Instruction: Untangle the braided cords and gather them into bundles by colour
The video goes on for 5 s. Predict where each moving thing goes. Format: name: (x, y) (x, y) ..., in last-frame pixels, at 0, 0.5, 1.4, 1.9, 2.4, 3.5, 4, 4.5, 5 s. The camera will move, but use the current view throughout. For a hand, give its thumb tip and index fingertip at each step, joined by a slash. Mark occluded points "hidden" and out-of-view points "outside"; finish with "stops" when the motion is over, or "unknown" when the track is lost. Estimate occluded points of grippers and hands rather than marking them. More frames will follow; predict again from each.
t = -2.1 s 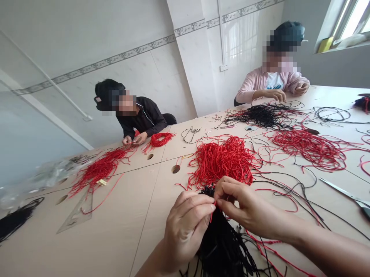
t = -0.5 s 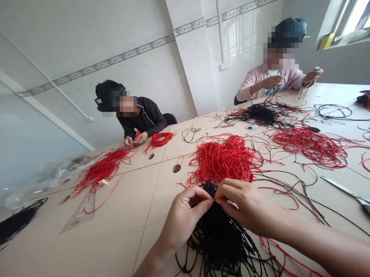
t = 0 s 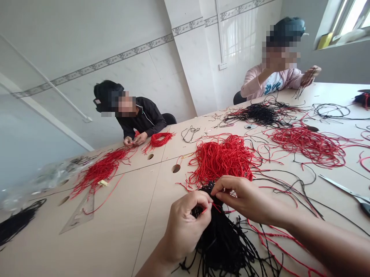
black cord bundle with red tie: (221, 235) (221, 238) (220, 240) (219, 242) (221, 235) (181, 233) (76, 206) (103, 217) (112, 209)
left hand: (205, 204)/(209, 211) (208, 205)/(217, 213) (207, 208)/(210, 216) (205, 206)/(198, 222) (195, 200)/(193, 204) (162, 209)/(165, 181) (45, 174)/(49, 158) (113, 202)/(111, 189) (240, 275)/(244, 249)
right hand: (219, 194)/(212, 200) (216, 203)/(215, 207) (224, 208)/(221, 215) (224, 208)/(219, 216) (233, 206)/(237, 214) outside (263, 264)/(241, 248) (264, 239)/(249, 231) outside

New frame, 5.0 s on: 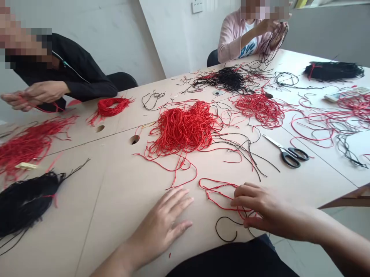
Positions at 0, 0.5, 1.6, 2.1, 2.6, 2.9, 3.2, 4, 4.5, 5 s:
large red cord bundle: hidden hidden hidden (178, 127) (176, 128) (161, 128) (139, 126) (91, 153) (162, 150) (167, 163)
loose red braided cord: (223, 194) (219, 167) (231, 160) (231, 160) (231, 160) (231, 160) (231, 160) (231, 160) hidden hidden
left hand: (189, 220)/(195, 201) (176, 182)/(177, 170) (189, 193)/(190, 201) (174, 132)/(165, 121) (172, 115)/(168, 112) (155, 114)/(154, 115) (130, 111)/(134, 113) (67, 136)/(65, 126) (156, 167)/(143, 134) (135, 167)/(139, 134)
right hand: (242, 217)/(233, 213) (241, 174)/(235, 170) (203, 178)/(190, 183) (203, 172)/(195, 173) (201, 180)/(194, 179) (207, 180)/(195, 182) (208, 179)/(197, 183) (206, 173)/(198, 177) (161, 196)/(155, 155) (173, 146)/(175, 146)

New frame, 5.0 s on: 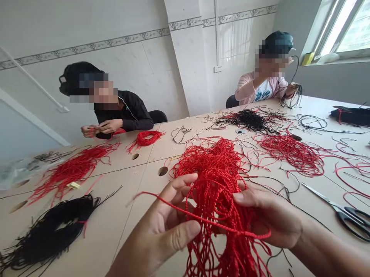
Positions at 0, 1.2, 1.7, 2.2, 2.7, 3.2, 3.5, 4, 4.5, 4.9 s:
large red cord bundle: (223, 215) (214, 223) (214, 216) (213, 206) (196, 212) (197, 216) (198, 216) (205, 226) (199, 221) (198, 218)
small bunch of red cords: hidden hidden hidden hidden hidden hidden hidden (220, 205) (234, 204) (228, 201)
left hand: (195, 216)/(192, 178) (188, 207)/(188, 184) (193, 199)/(183, 172) unknown
right hand: (230, 199)/(224, 195) (232, 203)/(231, 219) (229, 200)/(211, 204) (219, 219)/(208, 218) (212, 239)/(205, 214) (208, 271)/(222, 233) (216, 215)/(219, 218) (223, 205)/(218, 202) (236, 189)/(226, 177) (238, 198)/(223, 169)

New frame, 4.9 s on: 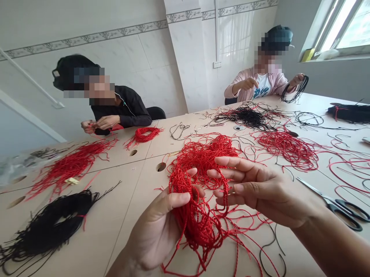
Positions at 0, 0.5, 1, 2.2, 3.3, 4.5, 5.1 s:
large red cord bundle: (194, 209) (195, 212) (195, 210) (192, 206) (165, 194) (129, 188) (122, 199)
small bunch of red cords: (223, 192) (246, 176) (231, 195) (232, 185) hidden (327, 162) (189, 206)
left hand: (192, 194)/(191, 174) (191, 187)/(188, 170) (197, 191)/(190, 168) (197, 189)/(185, 165) (160, 171)/(160, 158) (109, 166)/(104, 156) (104, 172)/(103, 155)
right hand: (233, 190)/(219, 162) (247, 164)/(237, 141) (226, 180)/(231, 186) (223, 187)/(219, 190) unknown

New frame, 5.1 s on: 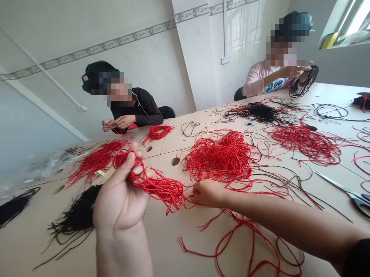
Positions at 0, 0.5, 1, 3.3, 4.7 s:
large red cord bundle: (151, 182) (150, 182) (164, 179) (174, 202) (176, 189)
small bunch of red cords: (203, 196) (232, 160) (276, 147) (244, 204) (282, 200)
left hand: (136, 160)/(136, 145) (136, 159)/(135, 146) (155, 158)/(154, 147) (163, 185)/(150, 141) (172, 167)/(169, 147)
right hand: (191, 197)/(192, 193) (230, 145)/(231, 147) (283, 112)/(294, 106) (220, 190)/(219, 186) (275, 168)/(276, 167)

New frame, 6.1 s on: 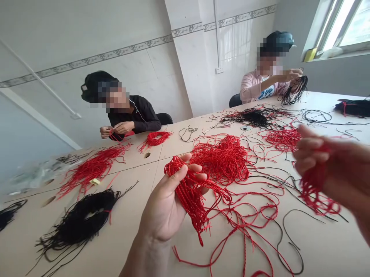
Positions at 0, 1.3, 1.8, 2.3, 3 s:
large red cord bundle: (188, 192) (179, 186) (178, 189) (182, 199) (178, 179)
small bunch of red cords: hidden (302, 175) (280, 188) (233, 209) (264, 204)
left hand: (186, 168)/(187, 156) (180, 168)/(179, 152) (177, 175)/(174, 153) (182, 180)/(173, 153) (187, 160)/(185, 162)

